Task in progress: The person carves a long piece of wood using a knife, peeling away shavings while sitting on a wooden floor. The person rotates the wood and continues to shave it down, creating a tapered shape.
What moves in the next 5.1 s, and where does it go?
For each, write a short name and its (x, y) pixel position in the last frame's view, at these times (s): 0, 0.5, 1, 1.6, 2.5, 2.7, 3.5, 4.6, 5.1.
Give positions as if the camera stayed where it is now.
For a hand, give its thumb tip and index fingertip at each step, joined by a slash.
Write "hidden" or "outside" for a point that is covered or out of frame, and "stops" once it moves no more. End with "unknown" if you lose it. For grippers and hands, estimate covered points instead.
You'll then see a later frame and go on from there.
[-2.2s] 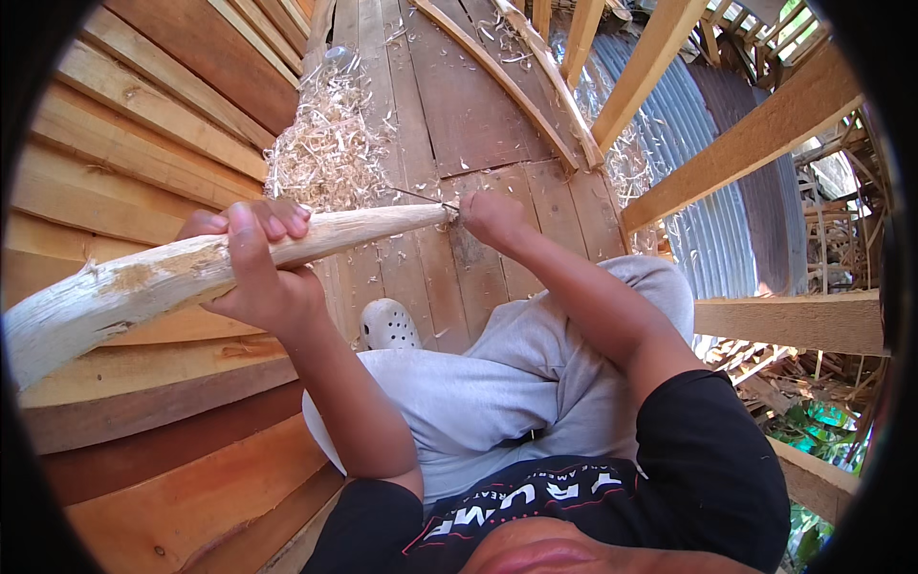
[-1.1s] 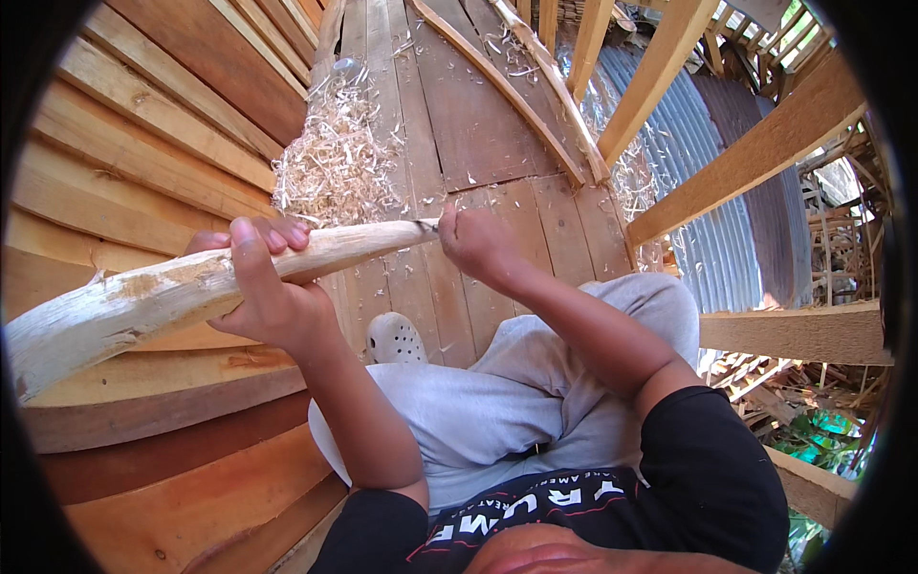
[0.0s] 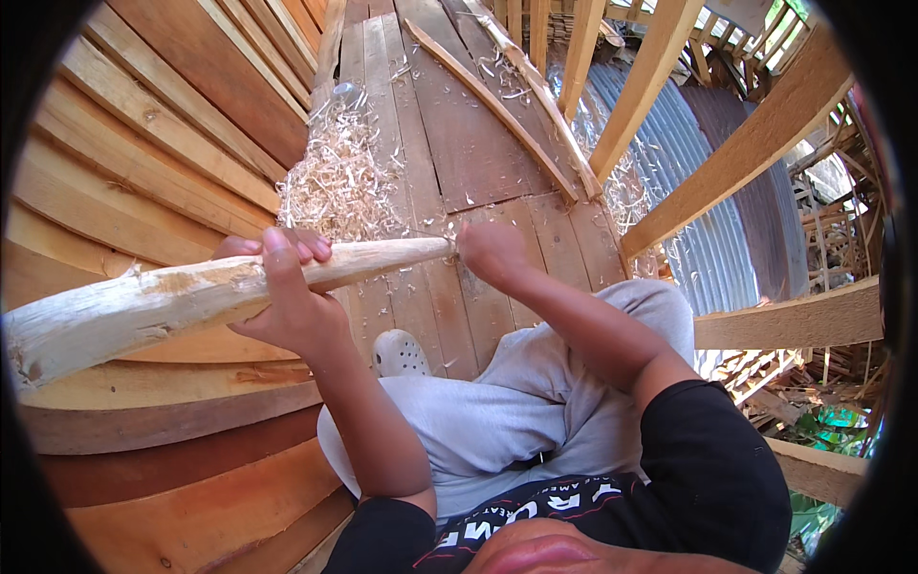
long pale carved wooden stick: (287, 273) (298, 277) (296, 272) (305, 270) (308, 273) (310, 274) (330, 270) (307, 265) (308, 261)
dark-handled carving knife: (452, 244) (453, 237) (454, 230) (437, 229) (458, 194) (532, 197) (462, 236) stops
left hand: (274, 229)/(250, 240) (295, 239)/(262, 245) (261, 243)/(235, 248) (271, 240)/(242, 246) (275, 251)/(248, 254) (275, 248)/(250, 253) (325, 245)/(309, 236) (306, 236)/(289, 230) (308, 218)/(299, 219)
right hand: (461, 227)/(477, 251) (479, 204)/(497, 224) (473, 236)/(481, 255) (444, 228)/(466, 255) (461, 187)/(484, 219) (557, 161)/(538, 180) (471, 236)/(483, 259) (465, 239)/(471, 242) (474, 239)/(483, 245)

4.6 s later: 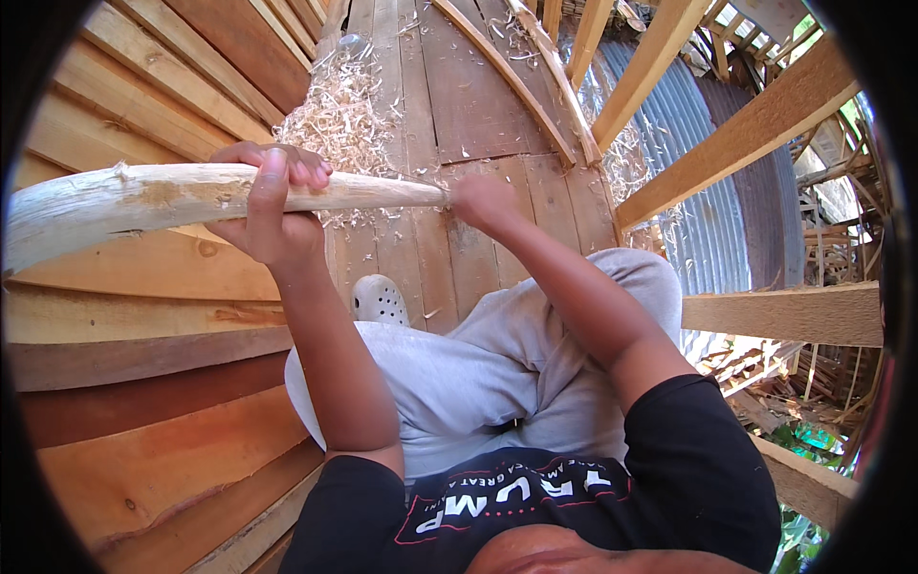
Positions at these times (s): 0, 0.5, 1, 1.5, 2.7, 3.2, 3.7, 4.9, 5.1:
long pale carved wooden stick: (275, 189) (277, 186) (260, 191) (263, 200) (262, 208) (278, 206) (276, 220) stops
dark-handled carving knife: (445, 195) (444, 187) (437, 185) (418, 189) (423, 193) (446, 199) (473, 188) (449, 188) (481, 161)
left hand: (277, 160)/(262, 155) (281, 144)/(273, 145) (255, 154)/(246, 158) (257, 156)/(243, 164) (271, 167)/(254, 169) (288, 173)/(273, 168) (273, 201)/(265, 201) (252, 204)/(243, 201) (242, 210)/(233, 207)
right hand: (453, 194)/(459, 199) (461, 194)/(470, 202) (457, 197)/(466, 205) (440, 188)/(449, 201) (441, 188)/(452, 203) (449, 184)/(456, 202) (475, 172)/(491, 181) (448, 186)/(468, 206) (481, 142)/(485, 171)

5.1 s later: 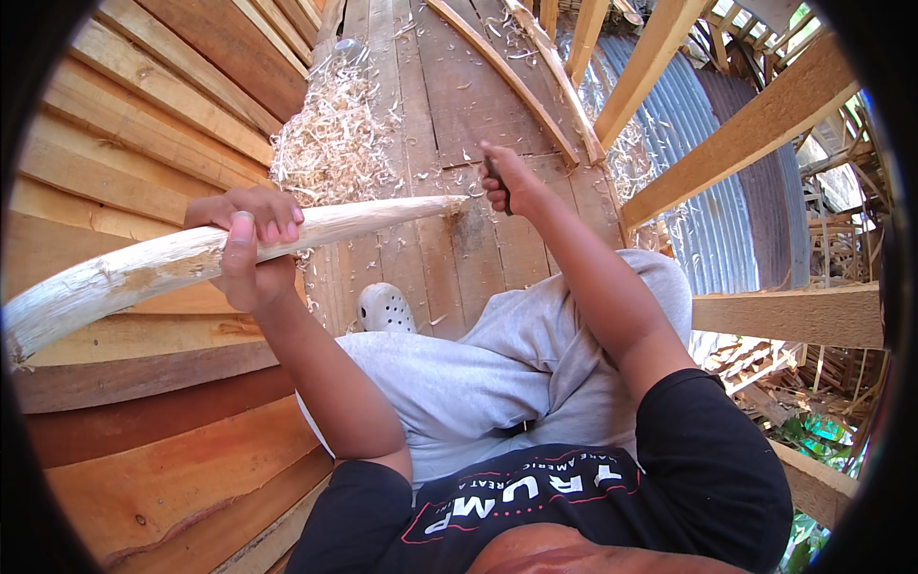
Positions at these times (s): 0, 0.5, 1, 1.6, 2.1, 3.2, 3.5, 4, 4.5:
long pale carved wooden stick: (273, 234) (274, 230) (279, 221) (246, 240) (290, 216) (307, 201) (298, 202) (302, 193) (285, 191)
dark-handled carving knife: (486, 162) (442, 139) (460, 196) (422, 205) (438, 168) (452, 169) (431, 168) (447, 158) (420, 162)
left hand: (241, 225)/(232, 222) (270, 204)/(254, 201) (268, 185)/(222, 178) (243, 208)/(210, 212) (301, 194)/(260, 187) (308, 172)/(266, 174) (283, 178)/(247, 185) (279, 173)/(244, 181) (256, 172)/(239, 188)
right hand: (486, 143)/(491, 172) (451, 158)/(456, 161) (470, 194)/(481, 227) (443, 195)/(453, 218) (463, 165)/(466, 190) (467, 172)/(472, 186) (453, 164)/(455, 186) (460, 170)/(463, 184) (451, 166)/(454, 188)

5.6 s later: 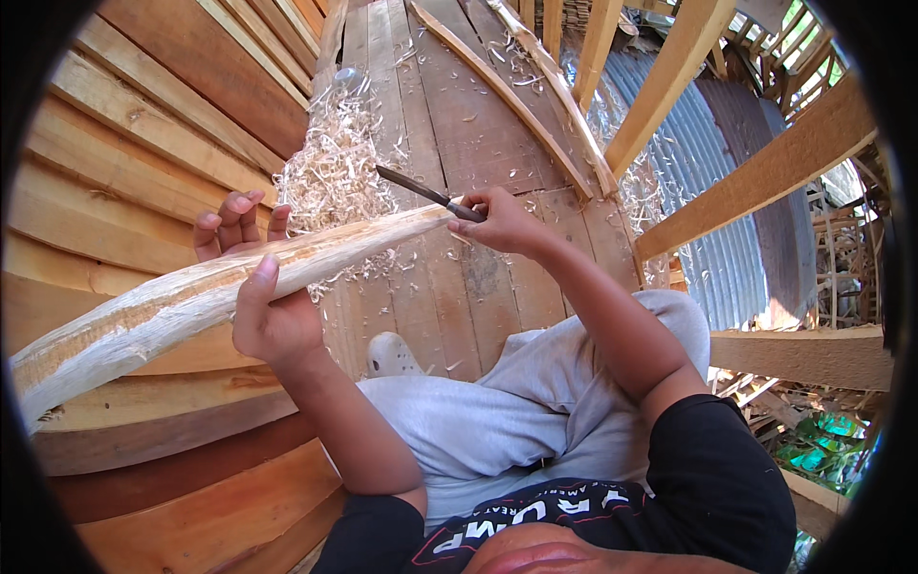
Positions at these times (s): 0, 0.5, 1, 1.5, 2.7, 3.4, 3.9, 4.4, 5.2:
long pale carved wooden stick: (273, 268) (267, 277) (275, 298) (294, 301) (331, 296) (271, 291) (261, 374) (148, 298) (228, 137)
dark-handled carving knife: (438, 198) (444, 197) (471, 218) (451, 210) (500, 213) (424, 224) (418, 221) (470, 172) (467, 159)
left hand: (252, 263)/(213, 219) (222, 275)/(213, 258) (282, 286)/(259, 285) (310, 332)/(272, 313) (274, 312)/(285, 298) (233, 268)/(240, 273) (151, 420)/(171, 413) (191, 203)/(139, 181) unknown
right hand: (453, 218)/(462, 226) (461, 222)/(469, 212) (467, 220)/(477, 248) (466, 212)/(476, 234) (495, 217)/(501, 240) (458, 218)/(461, 238) (457, 206)/(468, 230) (481, 182)/(470, 216) (504, 165)/(495, 186)

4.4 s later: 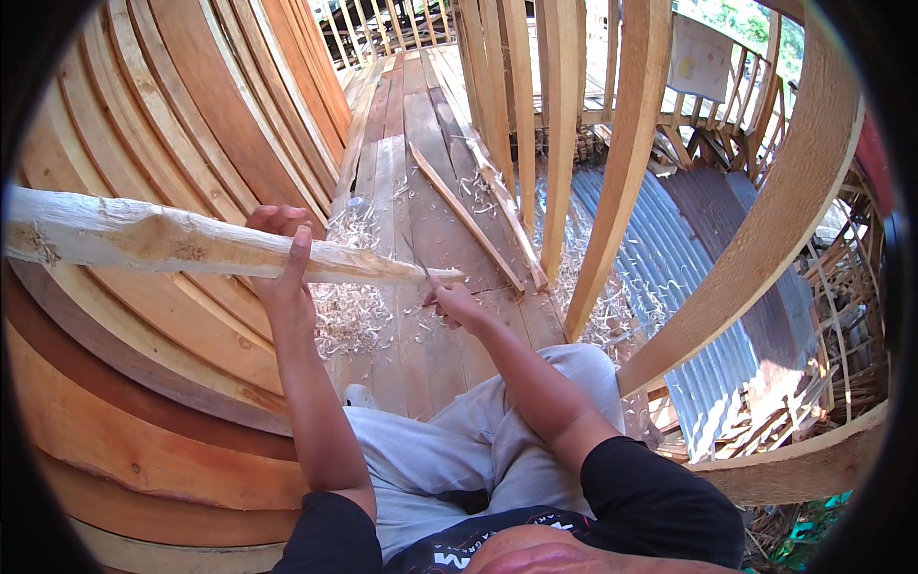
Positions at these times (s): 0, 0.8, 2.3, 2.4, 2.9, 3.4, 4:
long pale carved wooden stick: (265, 254) (304, 218) (349, 227) (347, 227) (343, 241) (352, 238) (328, 243)
dark-handled carving knife: (426, 273) (422, 263) (467, 274) (460, 273) (405, 259) (465, 275) (393, 259)
left hand: (291, 231)/(274, 221) (272, 169)/(272, 188) (274, 209)/(275, 212) (269, 213)/(270, 216) (250, 229)/(251, 224) (261, 231)/(258, 230) (238, 236)/(240, 234)
right hand: (432, 279)/(427, 304) (444, 265)/(444, 283) (466, 283)/(465, 294) (462, 281)/(463, 293) (436, 259)/(433, 275) (464, 278)/(463, 288) (430, 266)/(429, 280)

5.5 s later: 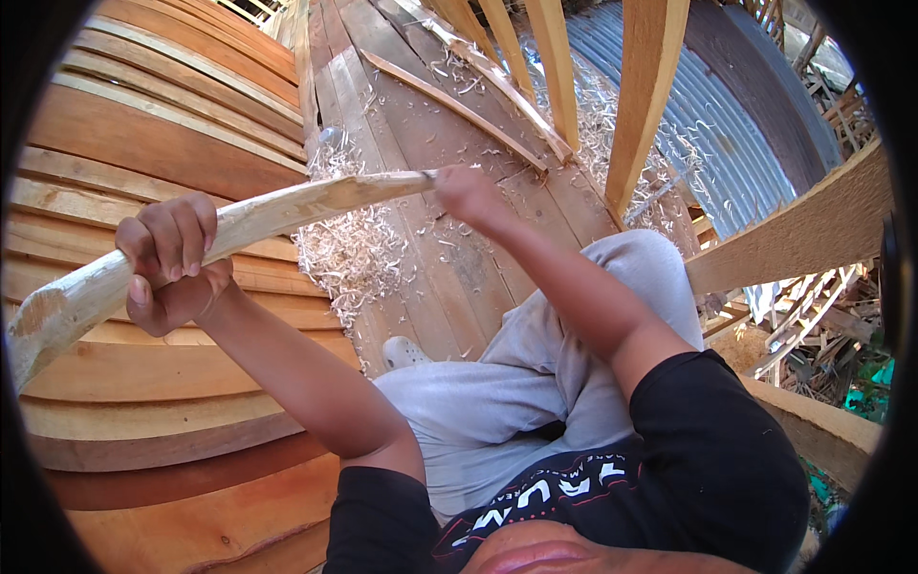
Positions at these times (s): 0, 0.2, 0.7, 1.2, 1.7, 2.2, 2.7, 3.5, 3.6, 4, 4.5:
long pale carved wooden stick: (258, 217) (258, 212) (277, 195) (255, 211) (254, 194) (254, 190) (249, 206) (282, 302) (290, 305) (284, 312) (281, 336)
dark-handled carving knife: (427, 177) (447, 175) (491, 169) (431, 176) (445, 168) (456, 167) (426, 174) (423, 197) (488, 172) (491, 183) (495, 194)
left hand: (140, 284)/(150, 269) (141, 279)/(152, 263) (137, 276)/(152, 258) (133, 282)/(145, 264) (127, 220)/(146, 221) (125, 211)/(147, 213) (127, 249)/(146, 246) (193, 389)/(210, 388) (202, 395)/(218, 392) (211, 403)/(224, 401) (205, 441)/(214, 436)
right hand: (461, 171)/(469, 191) (460, 164)/(467, 185) (486, 177)/(489, 186) (450, 174)/(456, 188) (452, 170)/(457, 187) (464, 163)/(470, 178) (458, 173)/(463, 182) (458, 184)/(468, 193) (498, 178)/(504, 184) (514, 166)/(526, 172) (513, 176)/(525, 167)

